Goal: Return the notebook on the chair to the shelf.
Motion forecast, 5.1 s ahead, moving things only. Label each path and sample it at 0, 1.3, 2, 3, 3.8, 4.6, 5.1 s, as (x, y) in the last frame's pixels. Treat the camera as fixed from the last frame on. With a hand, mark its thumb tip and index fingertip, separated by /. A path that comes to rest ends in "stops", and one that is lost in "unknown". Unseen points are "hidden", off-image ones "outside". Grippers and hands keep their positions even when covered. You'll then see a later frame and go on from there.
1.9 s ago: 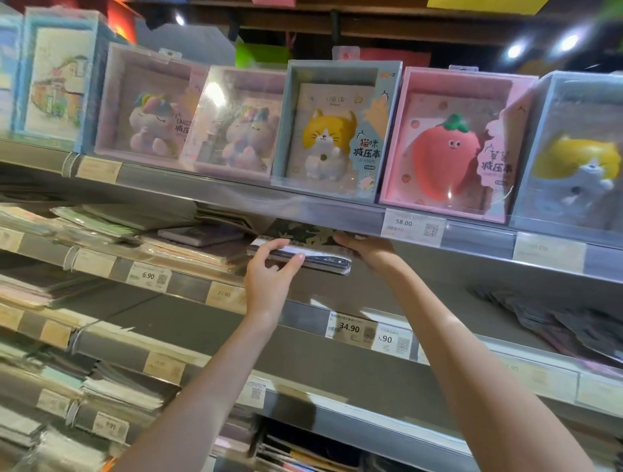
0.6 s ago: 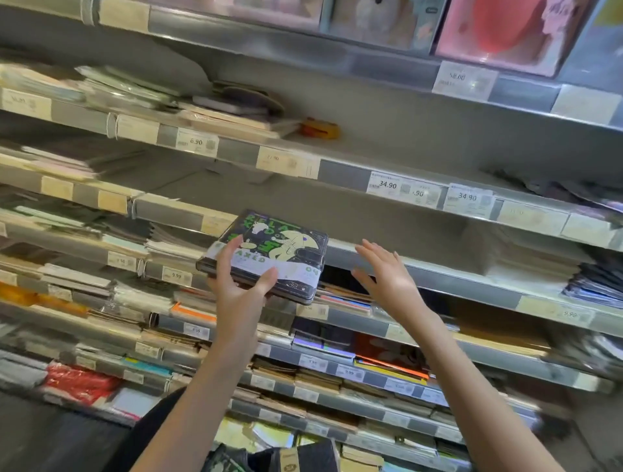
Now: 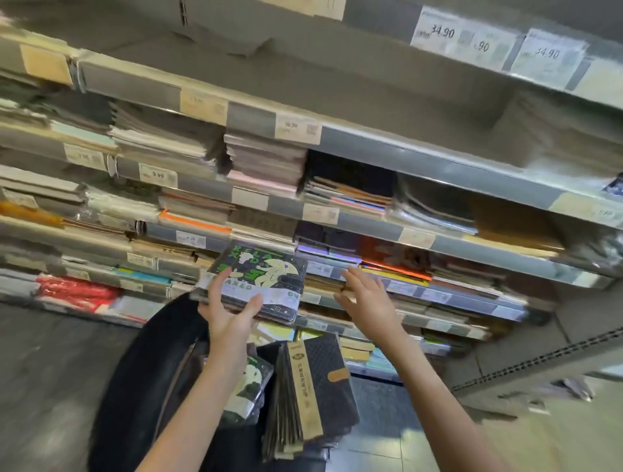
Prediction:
green and black cartoon notebooks: (254, 280) (223, 386) (218, 384) stops
dark checkered notebooks with tan band: (319, 387) (319, 387) (322, 368) (324, 371) (319, 369) (322, 372) (334, 353)
left hand: (262, 294)/(233, 264) (245, 409)/(225, 388) (303, 415)/(285, 381) (300, 411)/(284, 379) (304, 420)/(294, 402) (308, 430)/(289, 416) (306, 405)/(294, 388)
right hand: (337, 291)/(342, 264) (321, 368)/(327, 346) (316, 379)/(339, 350) (320, 365)/(323, 345) (320, 362)/(328, 346) (328, 362)/(331, 349) (336, 332)/(343, 318)

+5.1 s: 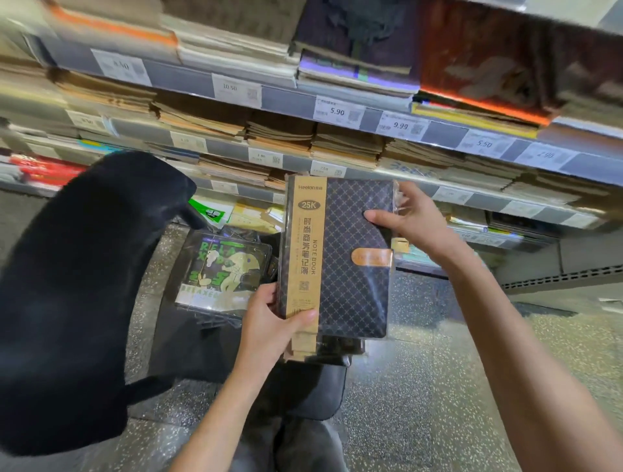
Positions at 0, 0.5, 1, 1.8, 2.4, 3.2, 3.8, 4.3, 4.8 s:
dark checkered notebooks with tan band: (339, 256) (402, 95) hidden hidden hidden hidden hidden hidden hidden
left hand: (314, 316)/(294, 293) (342, 187)/(284, 135) unknown
right hand: (364, 213)/(378, 191) outside unknown

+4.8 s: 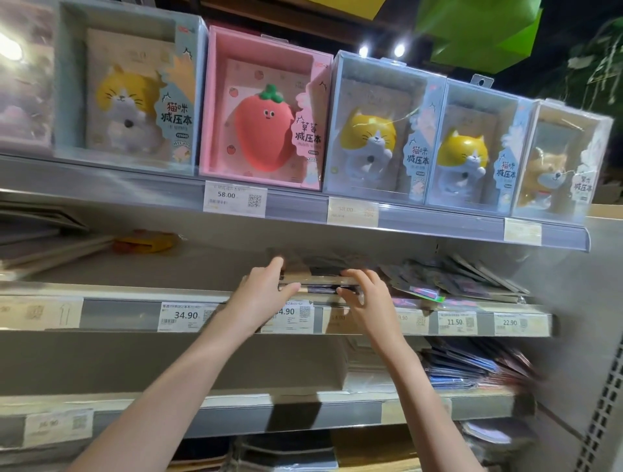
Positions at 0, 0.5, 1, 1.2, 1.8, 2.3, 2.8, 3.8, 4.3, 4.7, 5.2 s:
dark checkered notebooks with tan band: (319, 277) (313, 280) (314, 289) stops
left hand: (298, 280)/(281, 268) (288, 286)/(279, 270) (273, 308)/(274, 273) (261, 329)/(262, 288) (201, 438)/(204, 393) outside outside outside outside outside outside
right hand: (339, 287)/(342, 272) (338, 305)/(340, 279) (322, 328)/(331, 291) (306, 343)/(318, 306) (245, 434)/(259, 389) outside outside outside outside outside outside

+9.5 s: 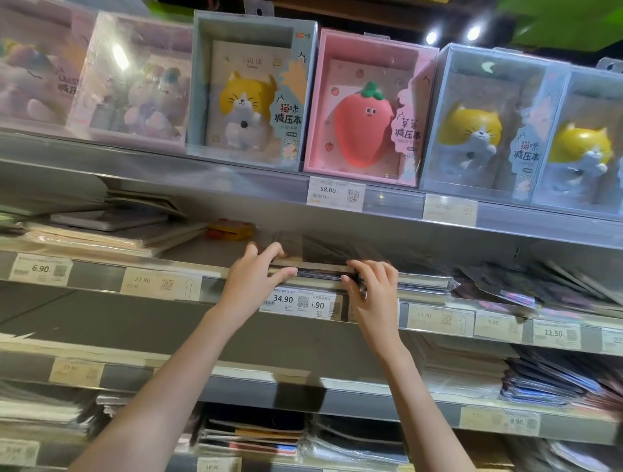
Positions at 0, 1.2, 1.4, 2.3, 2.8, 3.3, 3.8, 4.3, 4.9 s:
brown monogram notebooks with tan band: (313, 265) (299, 276) stops
left hand: (296, 265)/(282, 256) (266, 335)/(268, 296) (257, 352)/(261, 314) outside outside outside outside outside outside
right hand: (346, 276)/(351, 263) (346, 341)/(345, 304) (339, 355)/(341, 316) outside outside outside outside outside outside

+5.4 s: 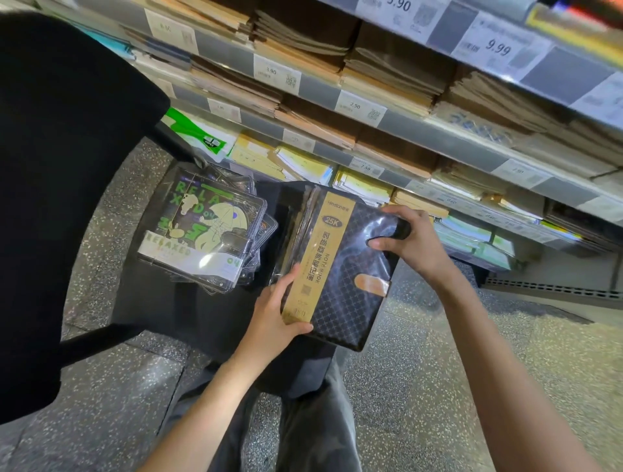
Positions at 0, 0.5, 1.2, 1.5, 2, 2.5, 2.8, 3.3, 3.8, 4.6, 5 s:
dark checkered notebooks with tan band: (341, 268) (453, 141) hidden hidden hidden hidden hidden hidden hidden hidden hidden
left hand: (313, 325)/(298, 262) (350, 254)/(337, 112) unknown
right hand: (361, 244)/(374, 210) (526, 79)/outside unknown

